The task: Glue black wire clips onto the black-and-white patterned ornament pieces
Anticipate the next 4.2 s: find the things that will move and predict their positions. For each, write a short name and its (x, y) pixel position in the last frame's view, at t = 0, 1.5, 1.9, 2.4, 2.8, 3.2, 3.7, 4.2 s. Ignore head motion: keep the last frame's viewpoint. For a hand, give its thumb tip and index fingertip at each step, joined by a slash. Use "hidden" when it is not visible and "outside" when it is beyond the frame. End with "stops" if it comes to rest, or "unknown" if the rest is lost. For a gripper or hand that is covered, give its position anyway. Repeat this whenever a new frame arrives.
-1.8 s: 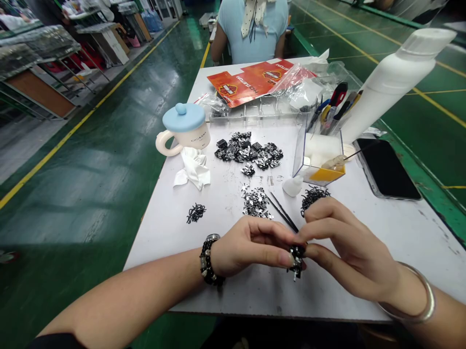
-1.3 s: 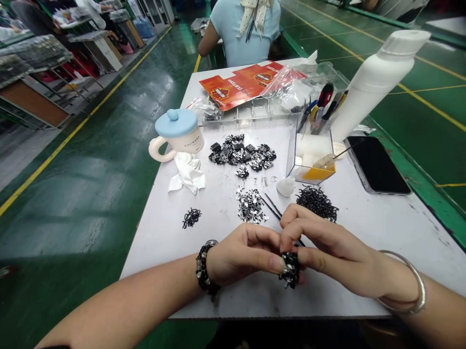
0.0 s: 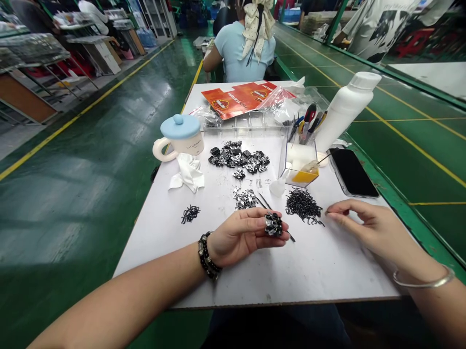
black-and-white patterned ornament piece: (273, 225) (269, 214) (268, 213) (269, 214) stops
black wire clip: (325, 213) (275, 216) (273, 215) (274, 217) (275, 218) hidden hidden hidden
left hand: (269, 223)/(279, 217) (269, 213)/(272, 207) stops
right hand: (331, 217)/(330, 215) (280, 218)/(276, 215) (281, 220)/(272, 211) (279, 220)/(276, 214) (279, 221)/(278, 218) (281, 222)/(278, 218) (282, 224)/(279, 218) (283, 228)/(282, 204)

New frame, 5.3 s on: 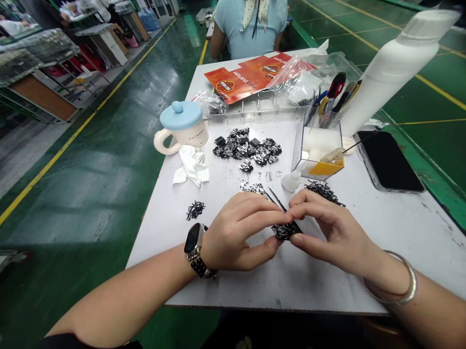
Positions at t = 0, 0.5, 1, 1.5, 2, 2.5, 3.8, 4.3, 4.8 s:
black-and-white patterned ornament piece: (285, 230) (282, 239) (276, 231) (277, 229) (281, 224) (279, 227) (275, 225) (276, 223) (278, 223)
left hand: (276, 238)/(299, 224) (277, 247)/(294, 238) (277, 235)/(284, 231) (275, 235)/(285, 228) (289, 238)/(282, 224) (278, 237)/(276, 224) (269, 230)/(277, 226) (277, 229)/(272, 217) (281, 224)/(273, 216)
right hand: (288, 235)/(285, 224) (285, 238)/(284, 236) (291, 236)/(287, 233) (288, 232)/(284, 222) (285, 225)/(287, 232) (283, 225)/(286, 226) (291, 229)/(283, 232) (283, 234)/(278, 212) (279, 234)/(275, 215)

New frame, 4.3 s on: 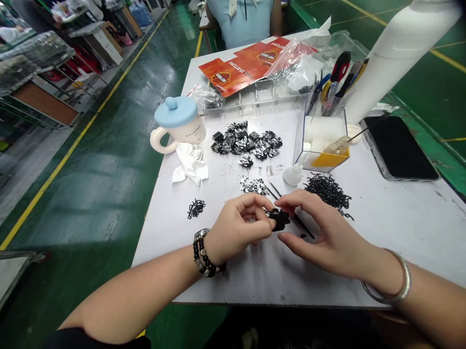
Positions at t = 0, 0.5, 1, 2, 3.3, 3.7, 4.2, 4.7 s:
black-and-white patterned ornament piece: (277, 219) (280, 219) (280, 222) (282, 227) stops
small white glue bottle: (293, 174) (293, 174) (293, 174) (295, 175) (337, 201) (338, 201) (341, 208) (350, 202)
left hand: (279, 225)/(274, 213) (283, 220)/(274, 212) (280, 224)/(274, 215) (280, 228)/(276, 221) stops
right hand: (286, 231)/(279, 208) (281, 231)/(276, 211) (306, 220)/(289, 216) (291, 181)/(304, 181) (323, 199)/(337, 207) (325, 200)/(338, 205) (327, 209)/(333, 211) (344, 197)/(346, 200)

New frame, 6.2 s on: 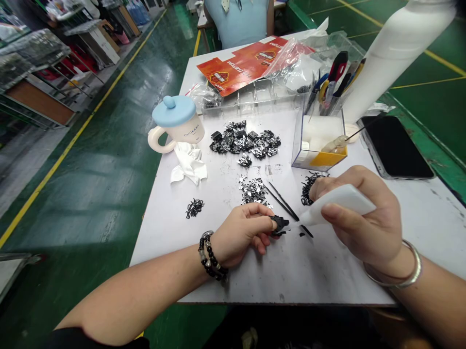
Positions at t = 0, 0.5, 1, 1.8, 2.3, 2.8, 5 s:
small white glue bottle: (336, 204) (338, 201) (342, 197) (284, 178) stops
thin metal pick: (352, 136) (352, 136) (352, 136) (352, 136) (346, 137) (341, 180) (360, 184)
right hand: (321, 207)/(336, 209) (328, 201)/(342, 201) (336, 195)/(345, 196) (336, 157)/(349, 137) (366, 126)/(371, 111) (368, 163)/(419, 133) (370, 170)/(408, 147)

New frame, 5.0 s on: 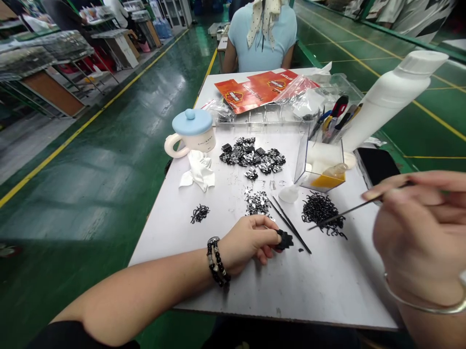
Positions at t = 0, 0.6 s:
thin metal pick: (358, 207) (318, 221)
right hand: (366, 196)/(396, 181) (327, 212)/(347, 197)

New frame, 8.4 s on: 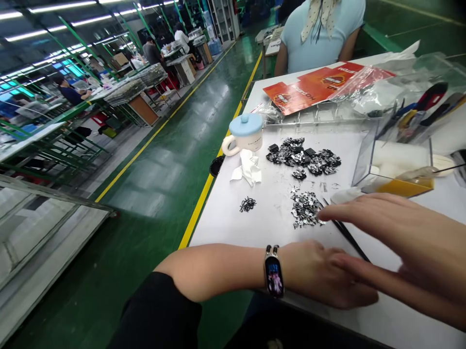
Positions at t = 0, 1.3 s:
right hand: (336, 254)/(318, 219) (347, 245)/(345, 222)

